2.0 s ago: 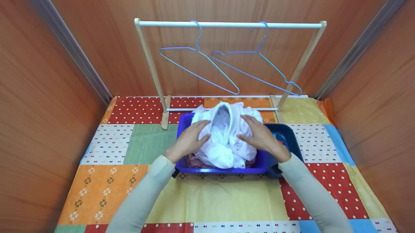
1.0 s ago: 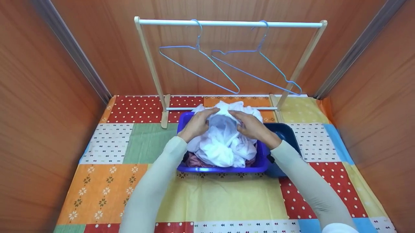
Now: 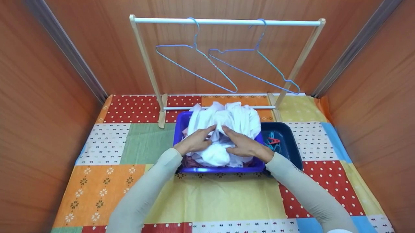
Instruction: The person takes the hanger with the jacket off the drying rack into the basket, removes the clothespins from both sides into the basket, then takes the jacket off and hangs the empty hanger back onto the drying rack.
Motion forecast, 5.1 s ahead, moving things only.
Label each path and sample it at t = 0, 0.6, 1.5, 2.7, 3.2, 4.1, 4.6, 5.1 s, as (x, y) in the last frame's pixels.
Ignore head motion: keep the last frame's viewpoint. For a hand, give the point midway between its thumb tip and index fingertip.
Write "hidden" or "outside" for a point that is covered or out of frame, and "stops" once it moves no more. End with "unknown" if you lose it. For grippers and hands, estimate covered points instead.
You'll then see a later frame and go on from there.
left hand: (212, 134) (208, 132) (209, 117) (204, 114) (206, 108) (203, 105) (200, 114) (196, 131)
right hand: (221, 138) (215, 155) (224, 125) (233, 110) (238, 109) (242, 105) (244, 110) (233, 125)

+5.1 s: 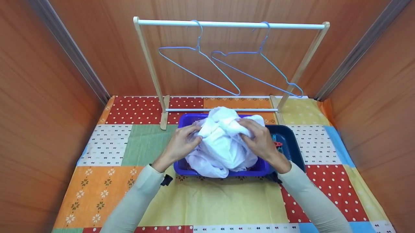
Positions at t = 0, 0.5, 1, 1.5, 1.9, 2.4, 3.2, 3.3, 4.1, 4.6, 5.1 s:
left hand: (199, 133) (201, 140) (211, 158) (210, 155) (210, 157) (206, 155) (202, 118) (202, 115) (206, 111) (210, 114) (210, 116)
right hand: (236, 128) (222, 149) (217, 160) (214, 156) (213, 157) (217, 150) (248, 119) (249, 117) (243, 112) (229, 112) (219, 115)

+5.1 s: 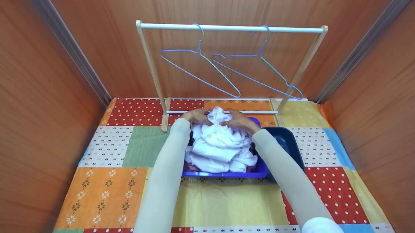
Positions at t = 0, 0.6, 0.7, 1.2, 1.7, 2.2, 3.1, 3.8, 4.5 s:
left hand: (211, 118) (213, 116) (214, 120) (213, 128) (215, 147) (216, 150) stops
right hand: (220, 117) (220, 124) (221, 126) (221, 133) (220, 150) stops

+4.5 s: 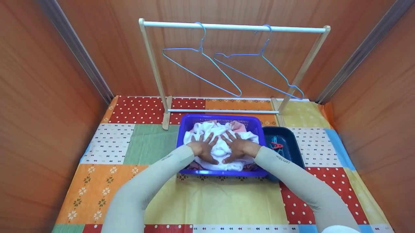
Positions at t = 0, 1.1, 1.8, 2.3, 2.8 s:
left hand: (215, 150) (215, 136) (209, 131) (195, 129) (189, 132)
right hand: (219, 149) (229, 135) (259, 126) (286, 136) (297, 147)

